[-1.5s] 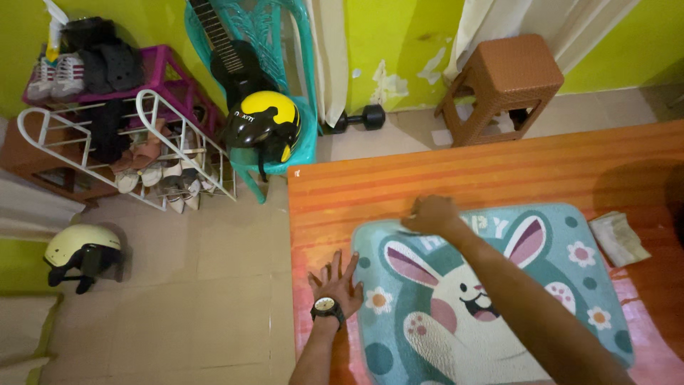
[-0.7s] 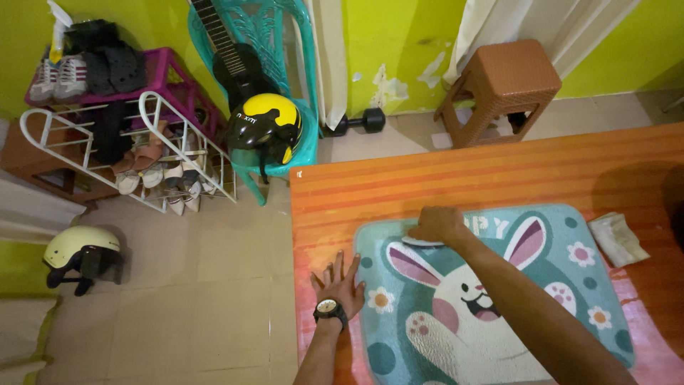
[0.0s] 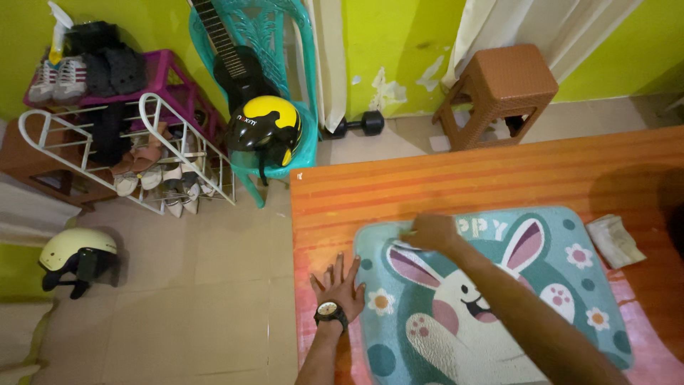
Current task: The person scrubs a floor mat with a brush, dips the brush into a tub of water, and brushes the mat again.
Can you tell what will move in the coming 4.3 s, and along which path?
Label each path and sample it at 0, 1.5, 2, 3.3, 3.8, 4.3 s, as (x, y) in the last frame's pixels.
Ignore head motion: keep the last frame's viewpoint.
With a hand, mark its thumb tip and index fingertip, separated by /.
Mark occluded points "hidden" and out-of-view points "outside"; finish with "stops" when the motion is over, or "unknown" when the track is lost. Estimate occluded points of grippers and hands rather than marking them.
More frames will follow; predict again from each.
white scrub brush: (415, 245) (370, 260) (423, 256) (371, 262) (376, 244) (384, 227)
left hand: (362, 287)/(355, 259) (368, 309)/(362, 280) stops
right hand: (399, 235)/(425, 245) (355, 259)/(370, 250) (407, 250)/(430, 249) (358, 262)/(370, 250) (362, 248)/(372, 234) (369, 234)/(376, 220)

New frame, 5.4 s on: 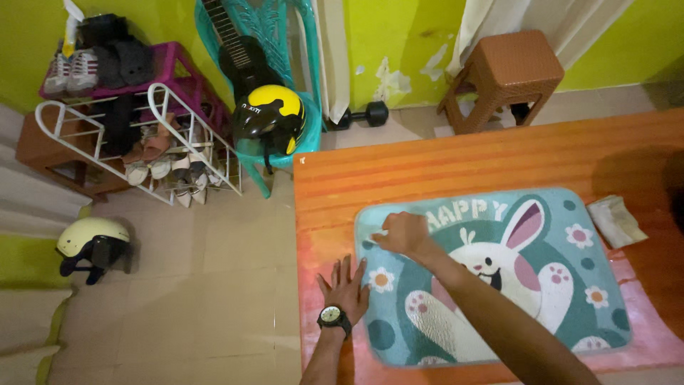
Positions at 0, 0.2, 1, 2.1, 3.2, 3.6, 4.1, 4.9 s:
white scrub brush: (386, 241) (380, 247) (380, 252) (390, 264) (435, 266) (399, 271) (430, 274) (428, 274)
left hand: (367, 287)/(362, 259) (371, 303)/(367, 272) (370, 312)/(365, 276) (369, 334)/(366, 297) (374, 344)/(369, 308) stops
right hand: (374, 239)/(386, 232) (367, 245)/(379, 236) (366, 252)/(379, 244) (375, 264)/(389, 257) (416, 262)/(438, 261) (386, 272)/(401, 259) (415, 270)/(436, 265) (409, 268)/(430, 262)

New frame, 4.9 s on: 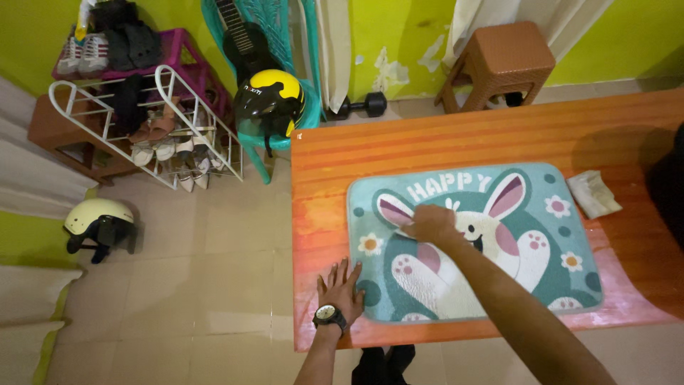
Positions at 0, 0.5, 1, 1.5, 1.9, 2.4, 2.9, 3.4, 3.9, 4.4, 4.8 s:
white scrub brush: (415, 234) (375, 238) (430, 239) (378, 243) (439, 244) (377, 254) (430, 254) (375, 258) (425, 260) (391, 264) (427, 265)
left hand: (362, 293)/(357, 263) (361, 293)/(358, 262) (361, 294)/(356, 263) (361, 295)/(357, 263) (360, 296)/(357, 265) (367, 308)/(362, 279) (366, 316)/(359, 280) stops
right hand: (397, 228)/(418, 225) (361, 240)/(377, 232) (418, 235)/(437, 237) (364, 243)/(378, 236) (423, 239)/(444, 238) (365, 257)/(378, 247) (416, 253)/(438, 247) (363, 260)/(376, 253) (407, 255)/(430, 247) (376, 264)/(391, 259) (412, 257)/(436, 252)

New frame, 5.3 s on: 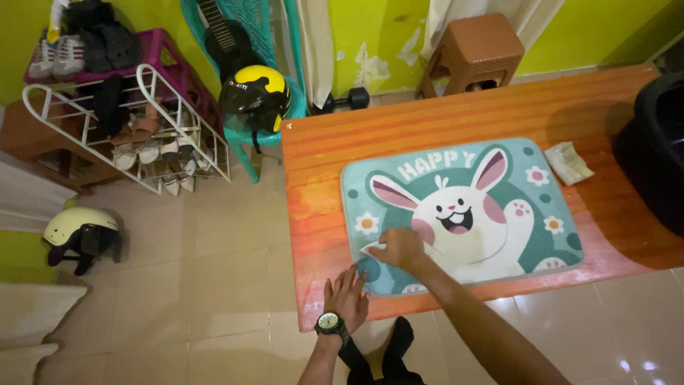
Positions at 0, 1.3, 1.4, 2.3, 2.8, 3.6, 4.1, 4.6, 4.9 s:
white scrub brush: (381, 249) (428, 244) (419, 245) (420, 258) (408, 261) (390, 276) (441, 273) (403, 285) (445, 283)
left hand: (365, 298)/(363, 272) (367, 313)/(369, 282) (366, 314)/(369, 282) (369, 315)/(370, 282) (371, 315)/(371, 283) (372, 327)/(375, 293) (376, 329)/(376, 294) stops
right hand: (366, 251)/(382, 244) (411, 242)/(435, 245) (405, 245)/(427, 242) (403, 248)/(422, 254) (392, 260)/(410, 249) (375, 277)/(389, 268) (424, 271)/(441, 266) (390, 289)/(405, 278) (431, 279)/(447, 277)

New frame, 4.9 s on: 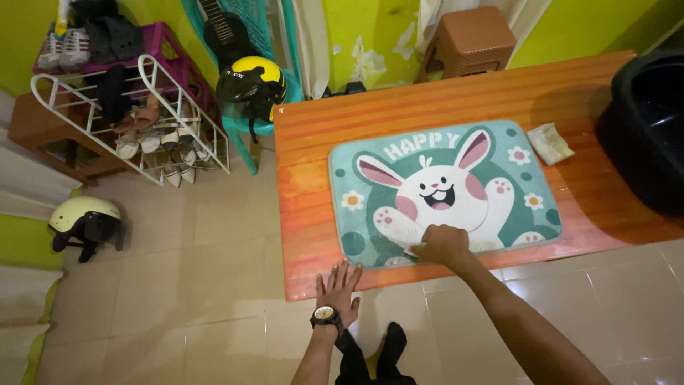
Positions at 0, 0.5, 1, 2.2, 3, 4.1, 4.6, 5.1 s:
white scrub brush: (424, 253) (387, 259) (406, 255) (386, 250) (364, 242) (362, 234) (416, 228) (356, 224)
left hand: (356, 301)/(359, 265) (358, 300)/(357, 265) (361, 298)/(357, 266) (366, 295)/(360, 264) (363, 298)/(358, 264) (362, 299)/(358, 263) (361, 286)/(354, 262) (353, 258)/(336, 230)
right hand: (410, 250)/(427, 248) (376, 262)/(390, 254) (393, 257)/(409, 248) (372, 252)/(387, 245) (351, 247)/(366, 239) (348, 235)/(363, 228) (401, 226)/(418, 215) (344, 224)/(358, 223)

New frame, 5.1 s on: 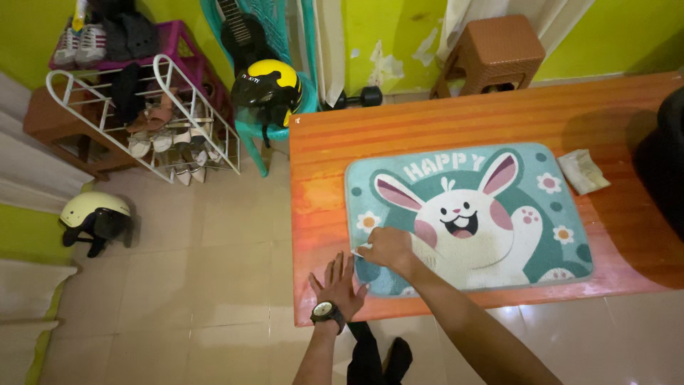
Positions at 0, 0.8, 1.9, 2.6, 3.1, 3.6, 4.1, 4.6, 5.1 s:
white scrub brush: (371, 251) (375, 245) (382, 238) (374, 230) (417, 229) (378, 231) (410, 219) (380, 221) (395, 214)
left hand: (366, 288)/(349, 256) (368, 287)/(353, 254) (367, 286)/(353, 252) (367, 285)/(353, 252) (366, 287)/(353, 253) (368, 284)/(353, 251) (367, 284)/(353, 251) (369, 283)/(354, 250) (360, 265)/(353, 247)
right hand: (358, 252)/(373, 249) (365, 244)/(379, 240) (369, 237)/(386, 237) (363, 230)/(374, 225) (408, 225)/(424, 218) (370, 231)/(378, 224) (404, 217)/(416, 211) (372, 221)/(381, 218) (383, 214)/(397, 211)

